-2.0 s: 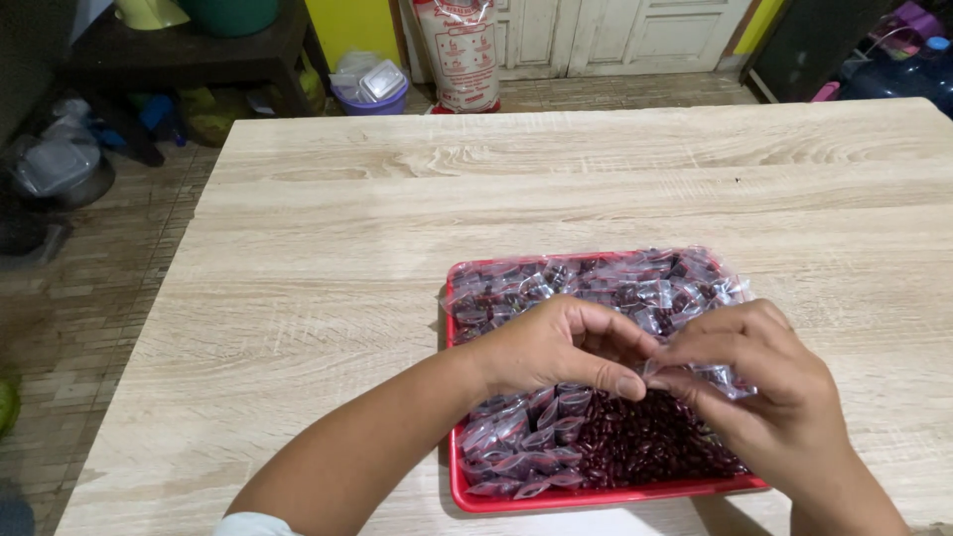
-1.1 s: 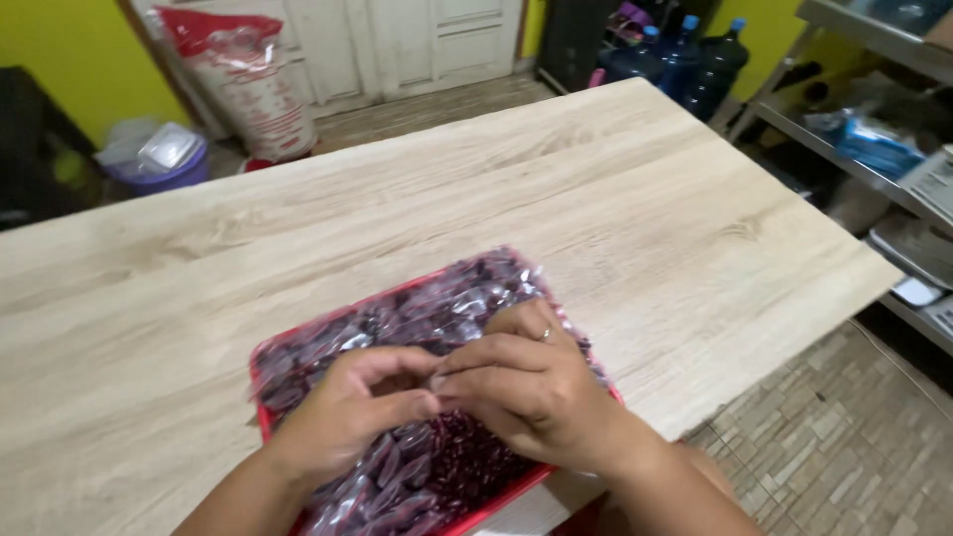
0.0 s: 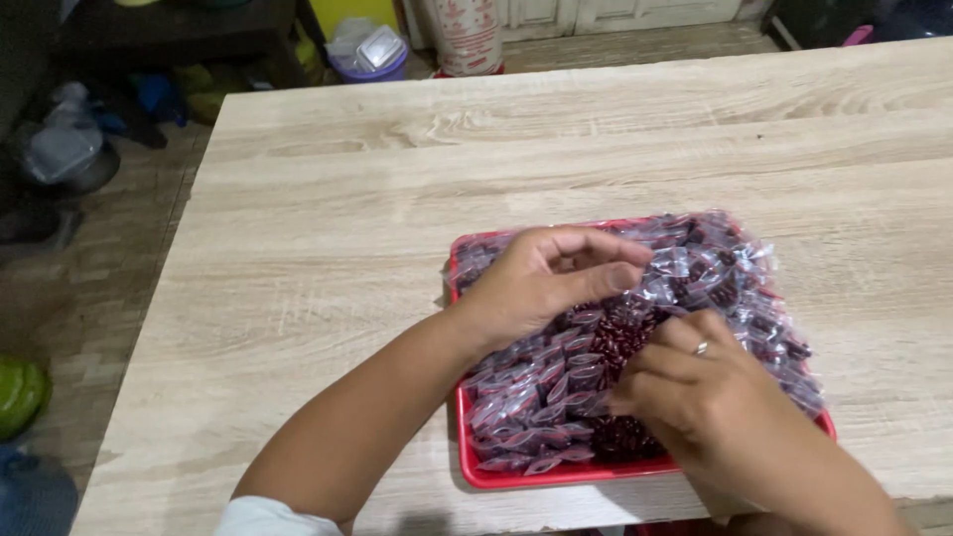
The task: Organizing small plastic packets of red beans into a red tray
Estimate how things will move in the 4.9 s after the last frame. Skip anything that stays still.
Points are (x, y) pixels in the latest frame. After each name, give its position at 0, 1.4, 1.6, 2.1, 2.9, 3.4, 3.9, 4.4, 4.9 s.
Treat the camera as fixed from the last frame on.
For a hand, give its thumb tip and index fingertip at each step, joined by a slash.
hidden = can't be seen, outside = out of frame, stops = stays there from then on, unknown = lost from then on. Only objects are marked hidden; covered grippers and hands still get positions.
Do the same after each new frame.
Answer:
small clear packet of red beans: hidden (695, 348) (683, 357) (686, 346) (658, 372) hidden hidden hidden hidden
small clear packet of red beans: hidden hidden hidden hidden hidden hidden (690, 341) (697, 359) (694, 353)
left hand: (633, 282)/(647, 259) (667, 375)/(691, 325) (668, 387)/(705, 347) (668, 376)/(686, 352) (668, 348)/(692, 301) (653, 287)/(666, 262) (658, 291)/(667, 273) (668, 371)/(703, 338) (670, 360)/(691, 339)
right hand: (618, 404)/(610, 401) (736, 343)/(723, 329) (703, 359)/(697, 351) (689, 377)/(688, 352) (706, 380)/(684, 371) (588, 430)/(619, 434) (695, 324)/(694, 312) (728, 363)/(713, 356) (693, 387)/(704, 349)

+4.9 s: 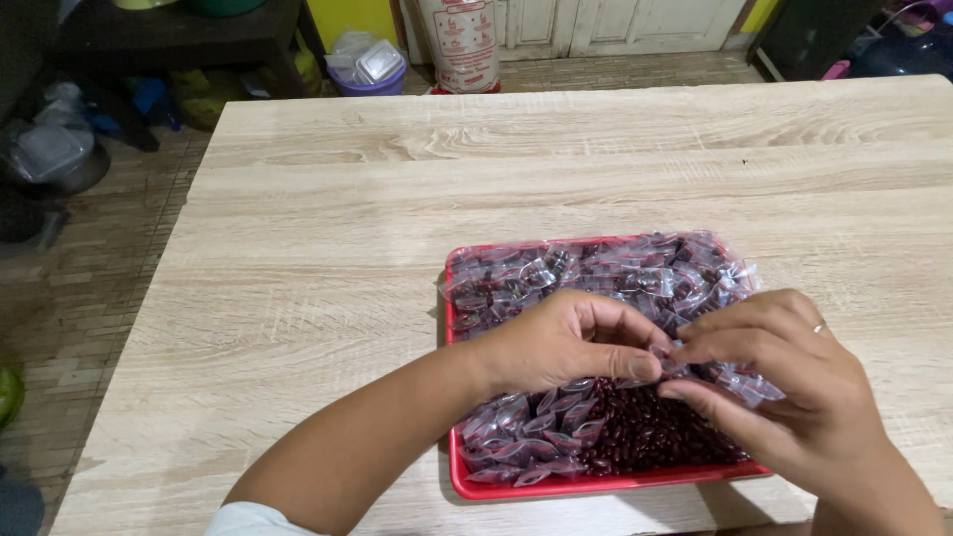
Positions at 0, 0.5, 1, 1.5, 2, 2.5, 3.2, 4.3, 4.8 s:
small clear packet of red beans: (669, 363) (659, 365) (586, 448) stops
small clear packet of red beans: hidden hidden hidden hidden hidden (655, 381) (651, 340) (644, 354) (655, 363)
left hand: (648, 371)/(668, 351) (652, 381)/(671, 354) (627, 288)/(643, 277) (625, 285)/(638, 276) (636, 324)/(649, 294) (651, 417)/(681, 376) (653, 364)/(666, 334) (646, 381)/(660, 343) (652, 390)/(664, 362)
right hand: (670, 397)/(679, 360) (667, 396)/(657, 377) (581, 458)/(603, 460) (665, 386)/(658, 366) (694, 370)/(674, 362) (691, 402)/(662, 396) (682, 382)/(664, 363) (682, 370)/(657, 341) (667, 385)/(656, 367)

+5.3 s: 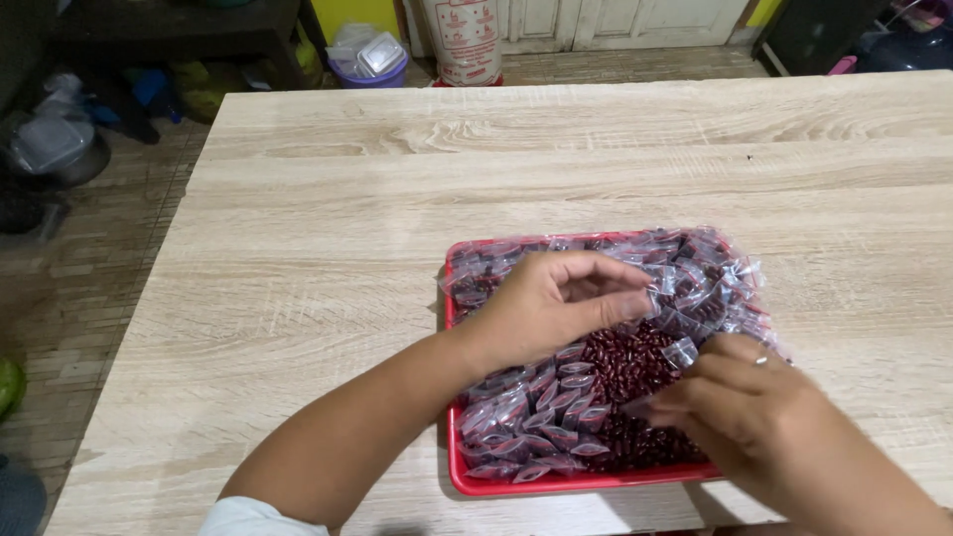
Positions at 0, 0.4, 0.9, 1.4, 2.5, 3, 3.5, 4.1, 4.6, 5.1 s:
small clear packet of red beans: (640, 406) (590, 432) (598, 434) stops
small clear packet of red beans: hidden hidden hidden (626, 312) (654, 363) (638, 342) (641, 356) (658, 364) (634, 309) hidden
left hand: (639, 311)/(649, 286) (630, 281)/(640, 270) (620, 270)/(627, 252) (621, 301)/(630, 265) (639, 395)/(661, 359) (634, 369)/(644, 331) (637, 387)/(653, 346) (642, 396)/(654, 363) (613, 265)/(618, 252) (611, 253)/(614, 235)
right hand: (663, 418)/(653, 405) (599, 440)/(600, 442) (625, 324)/(623, 291) (634, 331)/(636, 316) (677, 385)/(673, 356) (649, 370)/(640, 370) (667, 369)/(646, 334) (660, 385)/(645, 369) (647, 316)/(642, 303) (589, 318)/(584, 316)

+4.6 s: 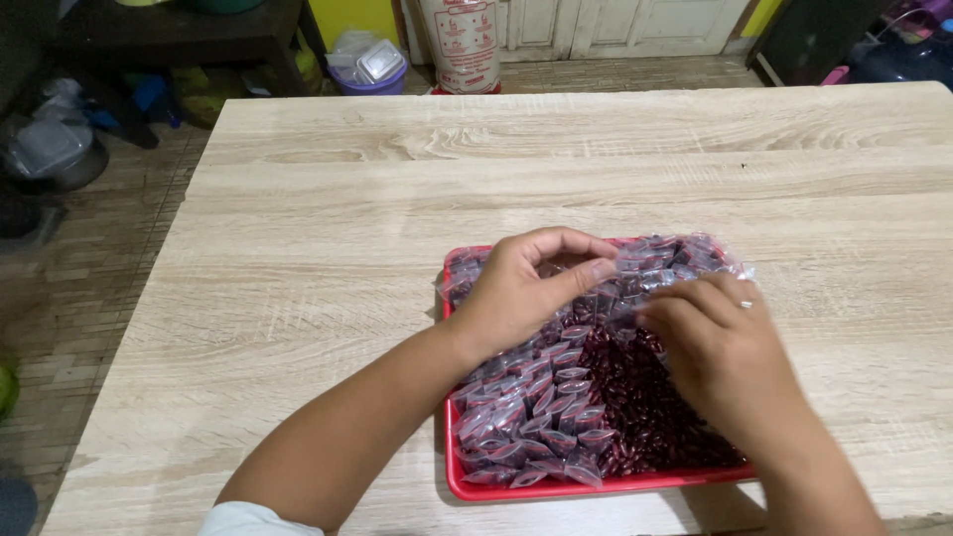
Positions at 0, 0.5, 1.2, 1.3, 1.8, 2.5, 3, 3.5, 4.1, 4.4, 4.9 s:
small clear packet of red beans: hidden hidden hidden (527, 277) (557, 287) (662, 410) (668, 408) (659, 387) (659, 402) stops
left hand: (610, 271)/(615, 257) (609, 259)/(612, 241) (545, 285)/(531, 262) (544, 301)/(515, 274) (573, 305)/(576, 283) (657, 438)/(661, 400) (668, 446)/(673, 410) (656, 400)/(663, 370) (664, 433)/(668, 387) (668, 435)/(673, 393) (662, 438)/(666, 398)
right hand: (644, 320)/(639, 308) (587, 323)/(582, 321) (636, 314)/(624, 283) (665, 315)/(652, 281) (685, 354)/(675, 329) (674, 435)/(662, 412) (708, 441)/(673, 415) (654, 426)/(653, 416) (708, 406)/(671, 388) (712, 434)/(675, 407) (693, 437)/(675, 423)

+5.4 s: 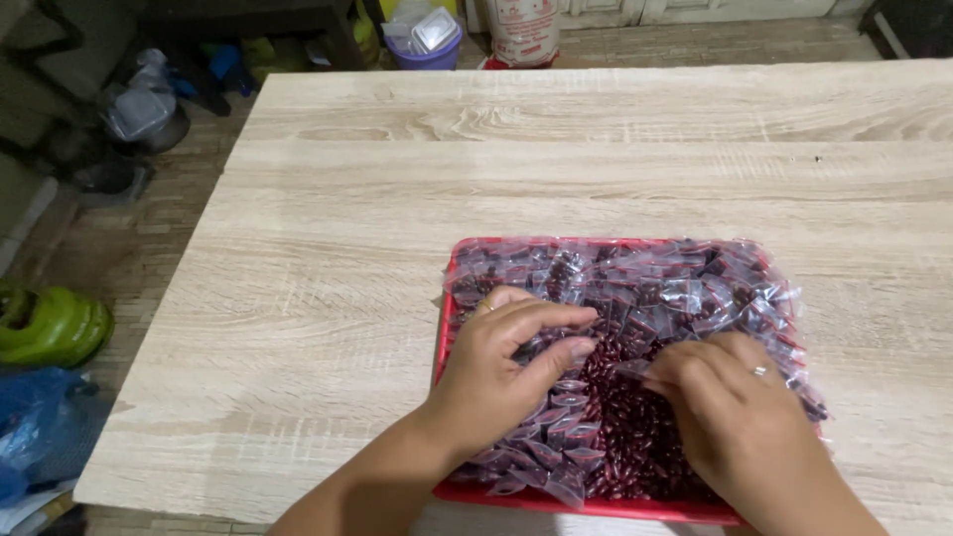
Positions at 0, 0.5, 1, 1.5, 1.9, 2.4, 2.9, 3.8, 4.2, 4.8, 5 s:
small clear packet of red beans: hidden hidden hidden (677, 371) (627, 438) (625, 424) (658, 366) hidden hidden hidden hidden
left hand: (587, 348)/(592, 318) (591, 350)/(596, 320) (593, 353)/(597, 324) (609, 384)/(616, 340) (614, 482)/(644, 419) (617, 465)/(631, 414) (604, 384)/(605, 334) (594, 394)/(571, 379) (598, 381)/(592, 369) (611, 496)/(641, 442) (610, 495)/(638, 450)
right hand: (666, 377)/(656, 379) (591, 398)/(584, 377) (698, 358)/(707, 326) (706, 377)/(693, 371) (640, 428)/(639, 434) (627, 453)/(631, 422) (701, 394)/(683, 379) (665, 354)/(656, 335) (645, 352)/(656, 342) (673, 471)/(643, 455) (660, 488)/(655, 447)

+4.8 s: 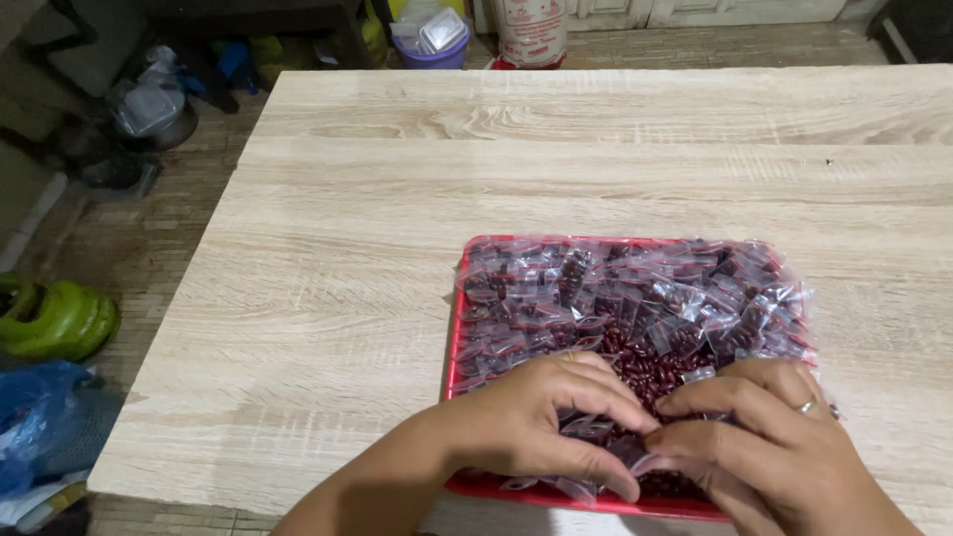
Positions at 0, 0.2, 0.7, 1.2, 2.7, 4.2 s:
small clear packet of red beans: (639, 456) (642, 462) (639, 449) (666, 391) hidden hidden
small clear packet of red beans: hidden hidden hidden hidden (725, 349) (636, 442)
left hand: (621, 493)/(651, 440) (621, 491)/(649, 448) (625, 485)/(640, 446) (611, 376)/(611, 330) (624, 388)/(629, 351) (623, 474)/(645, 430)
right hand: (683, 470)/(653, 454) (671, 486)/(666, 445) (651, 473)/(645, 440) (701, 421)/(684, 397) (746, 353)/(754, 347) (669, 456)/(643, 441)

